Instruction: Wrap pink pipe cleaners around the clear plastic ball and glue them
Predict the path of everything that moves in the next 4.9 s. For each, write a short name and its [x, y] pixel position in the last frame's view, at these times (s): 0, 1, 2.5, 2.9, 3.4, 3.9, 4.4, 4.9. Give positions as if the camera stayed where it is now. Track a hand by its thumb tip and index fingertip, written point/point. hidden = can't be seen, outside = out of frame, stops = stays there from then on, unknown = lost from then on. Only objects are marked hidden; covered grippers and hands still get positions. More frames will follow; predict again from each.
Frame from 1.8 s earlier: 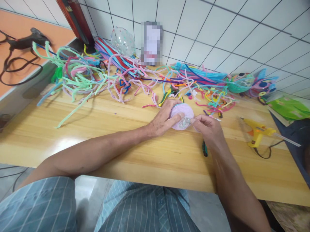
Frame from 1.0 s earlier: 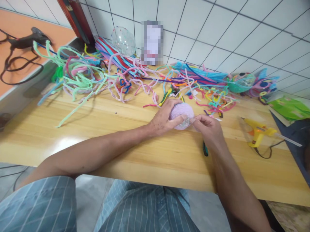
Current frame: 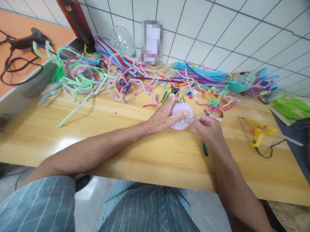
left hand: [187, 113]/[182, 104] [189, 116]/[182, 106] [190, 113]/[179, 103] [188, 108]/[180, 103] [173, 94]/[171, 100] [172, 92]/[171, 101] [175, 94]/[175, 98] [193, 134]/[196, 136]

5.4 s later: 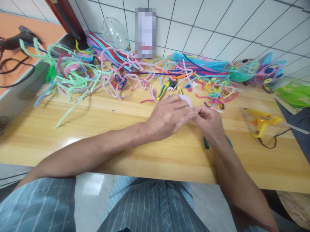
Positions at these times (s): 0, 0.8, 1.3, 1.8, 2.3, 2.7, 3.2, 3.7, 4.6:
left hand: [193, 115]/[193, 116] [185, 109]/[184, 98] [183, 105]/[180, 97] [185, 109]/[182, 98] [186, 108]/[184, 94] [186, 109]/[182, 97] [185, 109]/[183, 96] [185, 109]/[180, 96] [186, 109]/[181, 96]

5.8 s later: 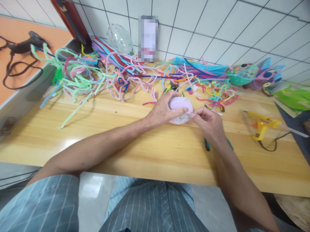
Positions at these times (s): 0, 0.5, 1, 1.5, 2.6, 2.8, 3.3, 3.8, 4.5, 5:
right hand: [189, 114]/[192, 119] [188, 115]/[192, 119] [189, 114]/[193, 119] [188, 114]/[193, 118] [191, 113]/[195, 116] [190, 113]/[195, 117] [190, 113]/[194, 117] [192, 111]/[197, 114] [190, 114]/[194, 117] [192, 112]/[196, 114]

